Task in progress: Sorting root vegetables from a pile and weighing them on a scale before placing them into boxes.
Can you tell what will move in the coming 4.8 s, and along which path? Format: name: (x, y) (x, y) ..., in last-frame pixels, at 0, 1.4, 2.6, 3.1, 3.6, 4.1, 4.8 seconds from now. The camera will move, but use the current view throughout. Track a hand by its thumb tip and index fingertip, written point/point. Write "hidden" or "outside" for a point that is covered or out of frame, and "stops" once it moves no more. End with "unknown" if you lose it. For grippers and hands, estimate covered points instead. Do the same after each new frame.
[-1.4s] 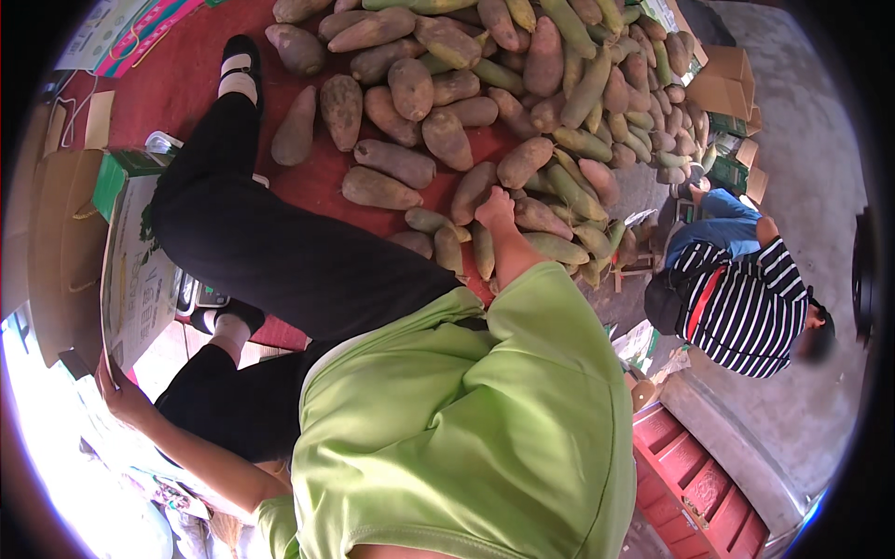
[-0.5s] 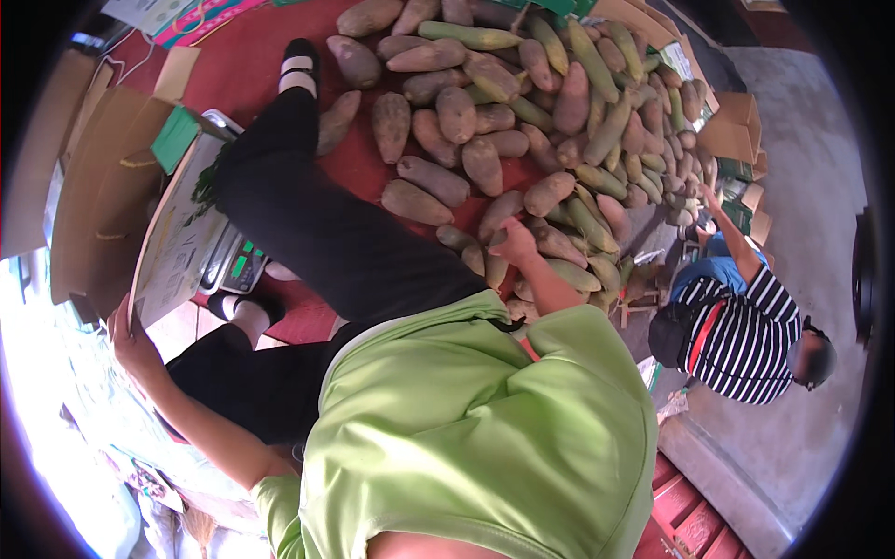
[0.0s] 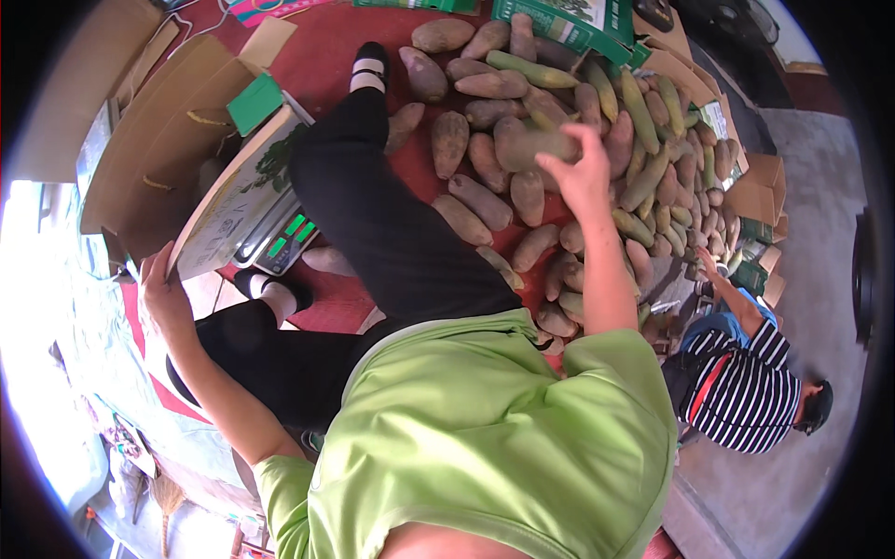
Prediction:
green and white cardboard box: (189, 168) (207, 189) (185, 168) (185, 169) (186, 169) (184, 166) (196, 188)
long green radish: (597, 304) (597, 304) (597, 304) (597, 304) (597, 304) (626, 310) (564, 259)
reddish-brown radish: hidden hidden hidden (570, 275) (561, 271) (543, 283) (543, 283)
left hand: (172, 265)/(171, 241) (173, 253)/(172, 235) (151, 263)/(144, 250) unknown
right hand: (543, 159)/(567, 133) (412, 88)/(412, 77) (544, 281)/(545, 276) (575, 287)/(592, 266) (561, 288)/(581, 265) (597, 287)/(599, 286) (566, 232)/(562, 239)

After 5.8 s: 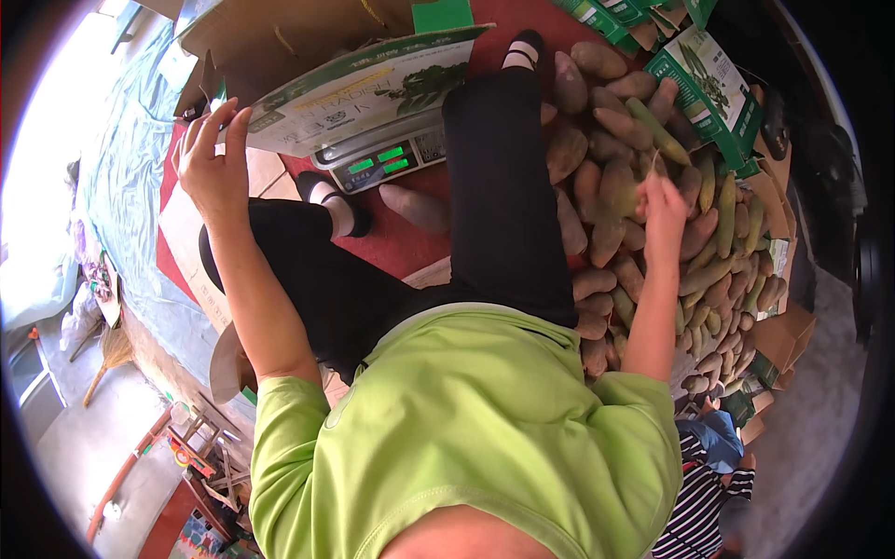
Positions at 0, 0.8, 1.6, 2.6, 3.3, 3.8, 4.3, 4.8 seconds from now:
green and white cardboard box: (329, 77) (325, 61) (327, 64) (342, 65) (318, 78) (198, 166) (211, 298) (182, 264)
long green radish: (615, 193) (371, 38) (371, 38) (371, 38) (371, 38) (371, 38) (371, 38) hidden
left hand: (246, 111)/(234, 104) (230, 118)/(229, 110) (147, 121)/(158, 112) (244, 140)/(239, 111) (206, 117)/(231, 118) (142, 240)/(154, 225) (193, 347)/(205, 341) (180, 374)/(184, 370)
right hand: (652, 176)/(640, 192) outside (548, 20)/(539, 19) (472, 19)/(470, 19) (461, 5)/outside (284, 55)/(272, 62) (265, 210)/(265, 212) outside

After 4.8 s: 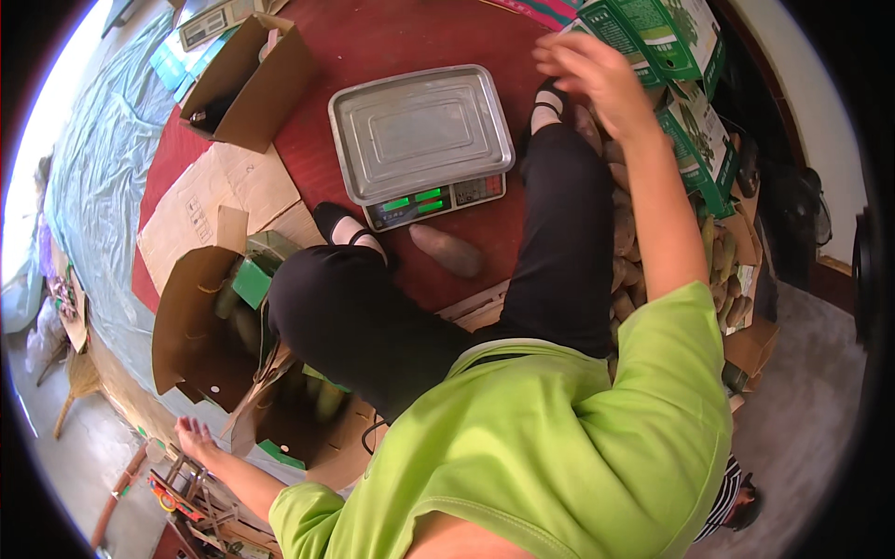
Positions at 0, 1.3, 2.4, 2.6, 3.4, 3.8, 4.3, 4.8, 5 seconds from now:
pinkish tapered radish: (446, 249) hidden (601, 300) (589, 312) (579, 321) stops
left hand: (173, 418)/(177, 412) (432, 123)/(436, 105) (422, 92)/(423, 86) (426, 92)/(427, 87) (434, 98)/(435, 91) (433, 101)/(433, 95) (451, 108)/(453, 101) (462, 119)/(463, 106) (465, 121)/(466, 107)
right hand: (552, 64)/(535, 58) (482, 251)/(480, 240) (596, 324)/(603, 298) (588, 335)/(593, 307) (577, 341)/(586, 318) (604, 284)/(607, 277) (639, 213)/(640, 208) (681, 97)/(679, 92) (662, 71)/(662, 67)

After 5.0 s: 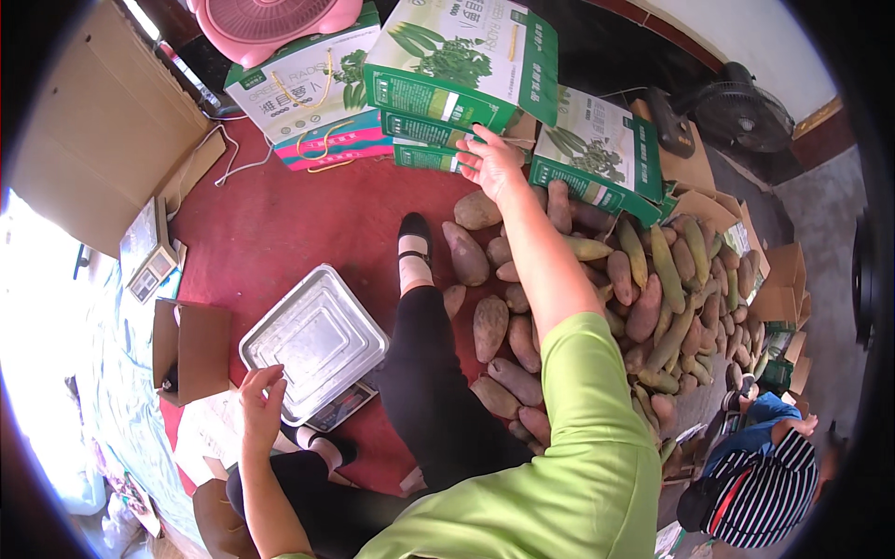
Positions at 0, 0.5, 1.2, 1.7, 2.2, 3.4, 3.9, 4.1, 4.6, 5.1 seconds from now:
green and white cardboard box: (461, 63) (450, 51) (487, 70) (232, 330) (163, 418) (249, 410) (260, 365) (259, 358) (257, 353) (251, 350)
left hand: (281, 384)/(279, 369) (282, 393)/(280, 378) (262, 400)/(257, 385) (225, 405)/(219, 392) (182, 411)/(140, 404) (231, 439)/(216, 415) (220, 429)/(218, 415) stops
right hand: (470, 141)/(478, 127) (472, 103)/(462, 106) (613, 54)/(602, 55) (302, 170)/(318, 181) (288, 337)/(282, 333) (373, 267)/(370, 255) (589, 352)/(587, 345) (614, 398)/(613, 393) (598, 464)/(597, 458) (566, 456)/(573, 446)

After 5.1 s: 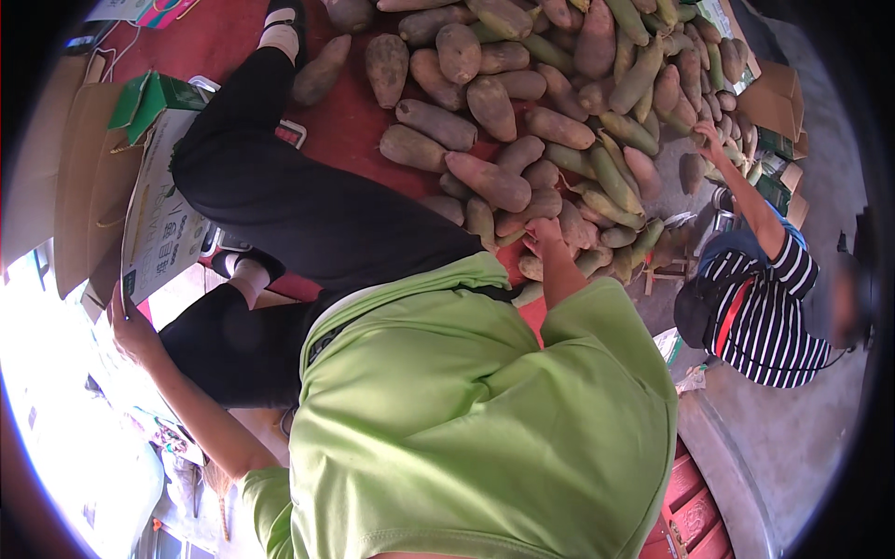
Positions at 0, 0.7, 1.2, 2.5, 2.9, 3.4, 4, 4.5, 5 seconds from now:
green and white cardboard box: (126, 193) (127, 192) (123, 188) (117, 213) (130, 217) (127, 199) (125, 194) (129, 223) (121, 219)
pale green radish: (531, 266) (515, 233) (506, 235) (59, 207) hidden hidden hidden hidden hidden
thick green-brown radish: (481, 221) (481, 221) (481, 221) (481, 221) (481, 221) (481, 221) (481, 221) (495, 174) (127, 44)
right hand: (528, 225)/(537, 214) (509, 230)/(517, 230) (507, 222)/(515, 227) (110, 138)/(119, 107) (143, 113)/(137, 104) (513, 215)/(516, 213) (520, 262)/(525, 252) (485, 206)/(493, 187) (213, 6)/outside

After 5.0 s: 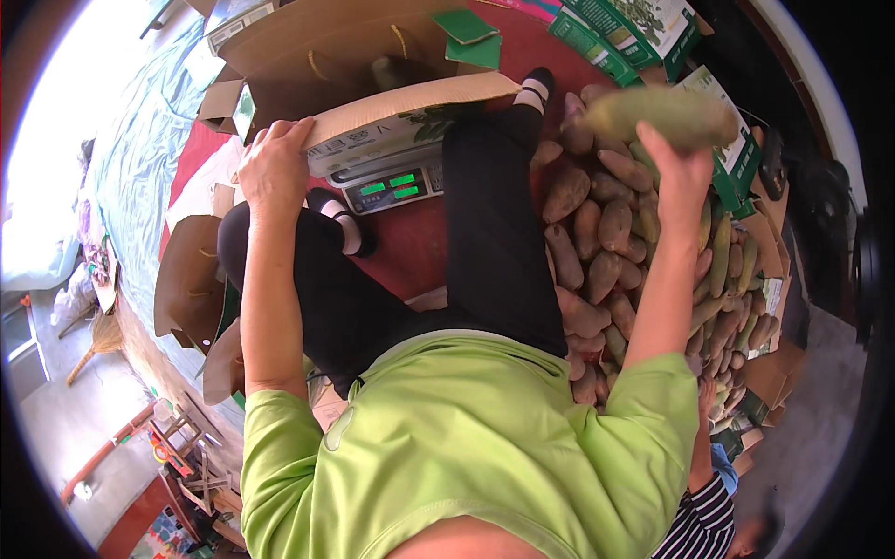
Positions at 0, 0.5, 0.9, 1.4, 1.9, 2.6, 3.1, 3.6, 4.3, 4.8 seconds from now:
pinkish tapered radish: (580, 312) (580, 312) (580, 312) (586, 305) (596, 291) (646, 308) stops
thick green-brown radish: (660, 117) (356, 43) hidden hidden hidden hidden hidden hidden hidden hidden
small green radish: (549, 313) (549, 313) (549, 313) (549, 313) (549, 313) (546, 308) (626, 172) (437, 78) hidden hidden
left hand: (293, 146)/(308, 122) (298, 144)/(313, 122) (288, 143)/(303, 119) (281, 143)/(300, 120) (281, 138)/(293, 116) (275, 143)/(293, 116) (288, 144)/(304, 118) (281, 142)/(301, 117) (279, 135)/(293, 113) (273, 136)/(287, 113)
right hand: (646, 128)/(656, 103) (375, 56)/(385, 24) (577, 107)/(578, 94) (544, 290)/(552, 279) (576, 286)/(578, 277) (534, 317)/(552, 300) (629, 182)/(651, 159) (522, 67)/(532, 49) (527, 313)/(532, 310) (500, 319)/(515, 300)

